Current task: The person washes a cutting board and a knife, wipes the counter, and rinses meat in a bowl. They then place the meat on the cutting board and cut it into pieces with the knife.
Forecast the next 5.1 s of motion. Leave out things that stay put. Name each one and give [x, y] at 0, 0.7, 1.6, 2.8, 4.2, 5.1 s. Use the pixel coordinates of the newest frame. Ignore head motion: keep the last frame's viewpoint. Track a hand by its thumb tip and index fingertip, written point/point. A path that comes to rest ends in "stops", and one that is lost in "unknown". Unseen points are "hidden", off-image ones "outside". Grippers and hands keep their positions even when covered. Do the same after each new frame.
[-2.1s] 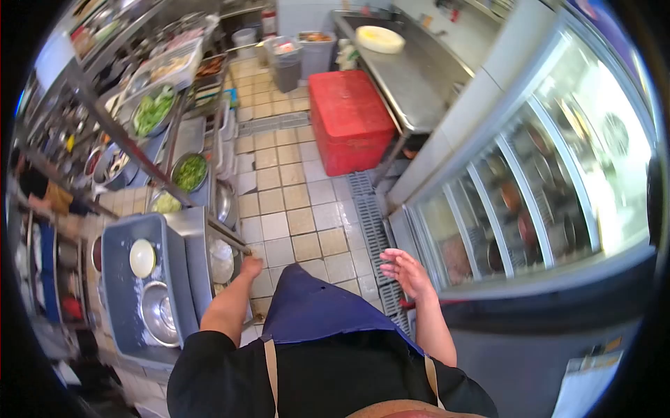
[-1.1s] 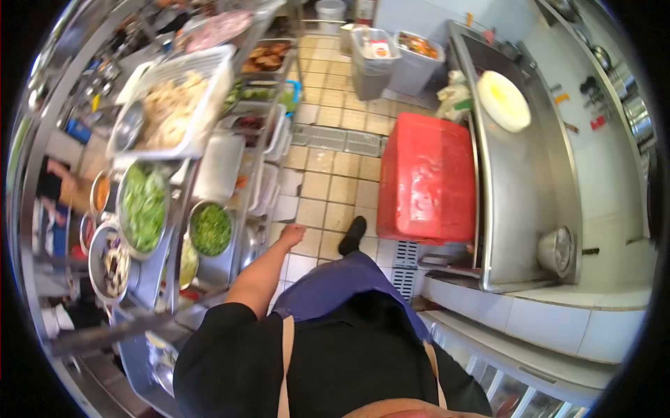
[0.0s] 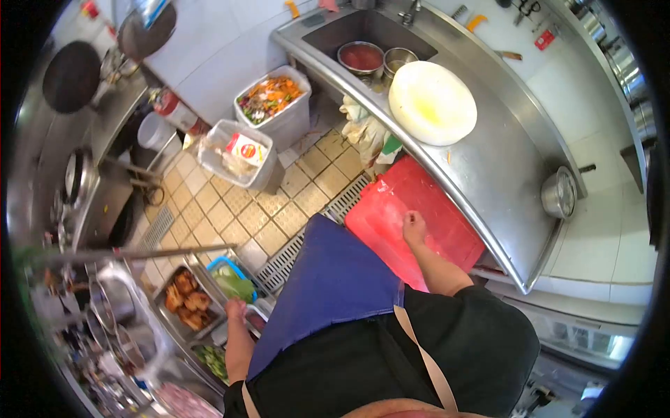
round white cutting board: [432, 102] [432, 102] [432, 102] [434, 107] [436, 61] [434, 61]
left hand: [237, 292]/[240, 293] [243, 152]/[244, 160] [380, 11]/[380, 13] [406, 17]/[406, 21] [419, 24]/[415, 26] [408, 34]/[406, 34]
right hand: [406, 210]/[406, 211] [407, 80]/[406, 81] [427, 149]/[428, 151] [451, 138]/[454, 149] [460, 78]/[468, 88] [429, 27]/[430, 28]

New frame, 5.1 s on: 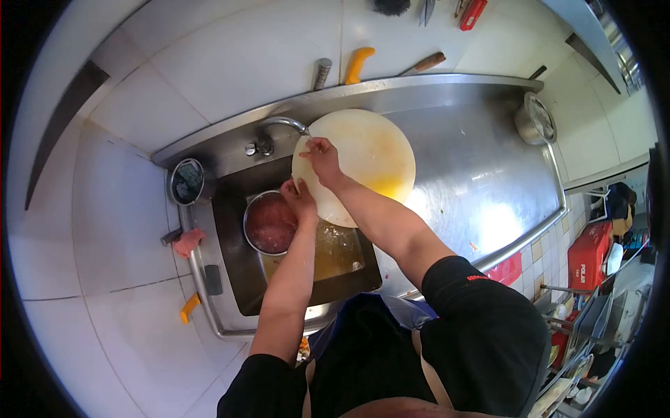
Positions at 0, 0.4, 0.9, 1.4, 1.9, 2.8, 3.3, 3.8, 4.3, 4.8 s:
cleaver with wooden handle: [418, 68] [418, 68] [426, 60] [492, 114] [507, 217] [426, 232] [343, 172] [409, 226] [310, 191] [385, 236]
left hand: [298, 177]/[292, 176] [296, 175]/[293, 175] [305, 174]/[291, 161] [360, 156]/[343, 137] [371, 184]/[375, 162] [296, 171]/[274, 162] [291, 180]/[301, 172] [301, 191]/[303, 185] [301, 202]/[302, 193] [310, 211]/[312, 201]
right hand: [308, 142]/[306, 137] [403, 81]/[402, 85] [427, 48]/[429, 58] [522, 116]/[519, 111] [514, 246]/[519, 231] [438, 258]/[436, 241] [351, 185]/[343, 172] [431, 239]/[421, 224] [331, 201]/[320, 186] [411, 252]/[399, 236]

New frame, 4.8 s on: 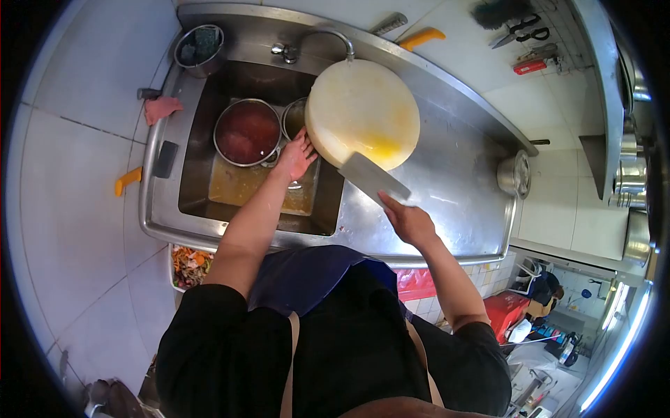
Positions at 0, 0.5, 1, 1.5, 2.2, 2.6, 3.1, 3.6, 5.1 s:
round white cutting board: [363, 115] [363, 114] [363, 115] [366, 114] [373, 119] [373, 119] [372, 142] [390, 172] [390, 172]
cleaver with wooden handle: [377, 181] [360, 120] [398, 163] [375, 115] [431, 229] [425, 213] [389, 110] [373, 105] [404, 178]
left hand: [304, 131]/[307, 124] [321, 130]/[313, 123] [312, 86]/[314, 84] [327, 115]/[326, 94] [422, 182]/[433, 166] [357, 77]/[345, 65] [323, 116]/[322, 109] [300, 130]/[303, 144] [365, 53]/[369, 42]
right hand: [387, 210]/[382, 191] [363, 147]/[363, 128] [405, 185]/[401, 168] [380, 136]/[379, 120] [420, 251]/[432, 241] [423, 235]/[431, 223] [394, 130]/[394, 115] [379, 132]/[382, 115] [378, 203]/[383, 192]

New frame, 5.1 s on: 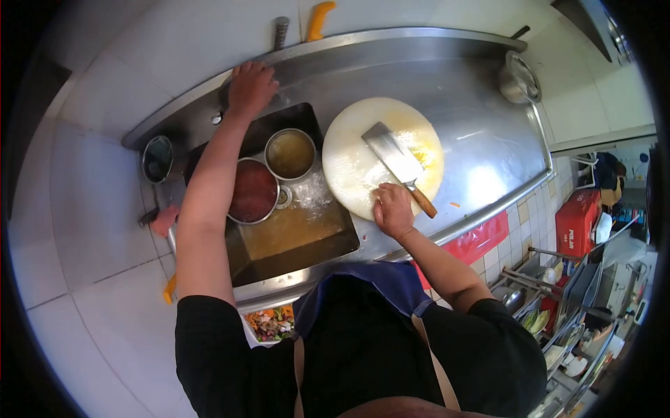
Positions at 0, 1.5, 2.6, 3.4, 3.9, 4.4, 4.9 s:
left hand: [275, 78]/[271, 65] [251, 72]/[243, 66] [250, 73]/[242, 66] [250, 72]/[243, 65] [252, 72]/[245, 64] [255, 73]/[249, 64] [259, 76]/[253, 67]

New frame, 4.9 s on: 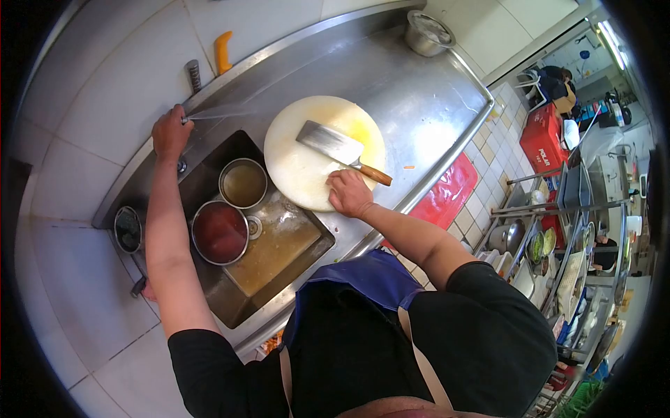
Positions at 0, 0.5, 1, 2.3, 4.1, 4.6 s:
curved chrome faucet spout: [179, 122] [178, 122] [171, 127] [159, 143] hidden [172, 138]
left hand: [187, 120]/[180, 114] [186, 119]/[179, 114] [179, 122]/[172, 118] [159, 140]/[158, 136] unknown
right hand: [333, 191]/[330, 180] [333, 190]/[330, 179] [328, 176]/[326, 165] [436, 113]/[434, 100] unknown

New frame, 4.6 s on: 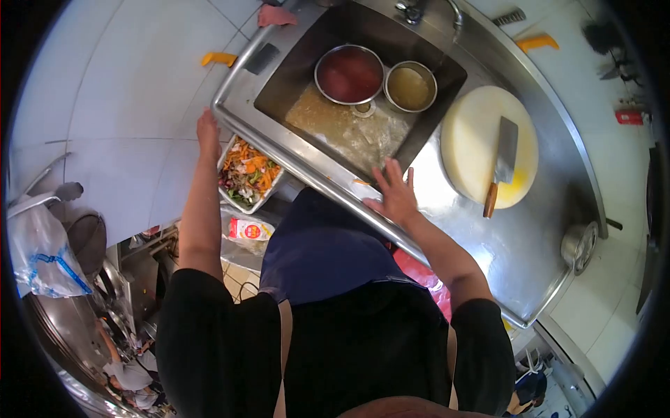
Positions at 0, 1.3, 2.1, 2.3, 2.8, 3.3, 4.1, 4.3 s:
round white cutting board: [490, 146] [490, 146] [490, 146] [490, 146] [490, 145] [485, 179] [475, 191] [475, 191]
small steel pot: [410, 87] [410, 87] [410, 87] [410, 87] [410, 87] [407, 82] [432, 76] [427, 68]
dark rectangular scouring pad: [262, 59] [273, 42] stops
left hand: [207, 104]/[212, 107] [285, 44]/[275, 51] [448, 40]/[451, 43] [438, 70]/[438, 71] [390, 103]/[392, 103] [418, 83]/[419, 84] [426, 39]/[420, 45] [408, 34]/[414, 46]
right hand: [365, 199]/[375, 165] [459, 241]/[458, 237] [491, 192]/[495, 185] [495, 203]/[500, 195] [459, 152]/[481, 139] [451, 208]/[473, 189] [436, 220]/[461, 203] [441, 207]/[461, 192]

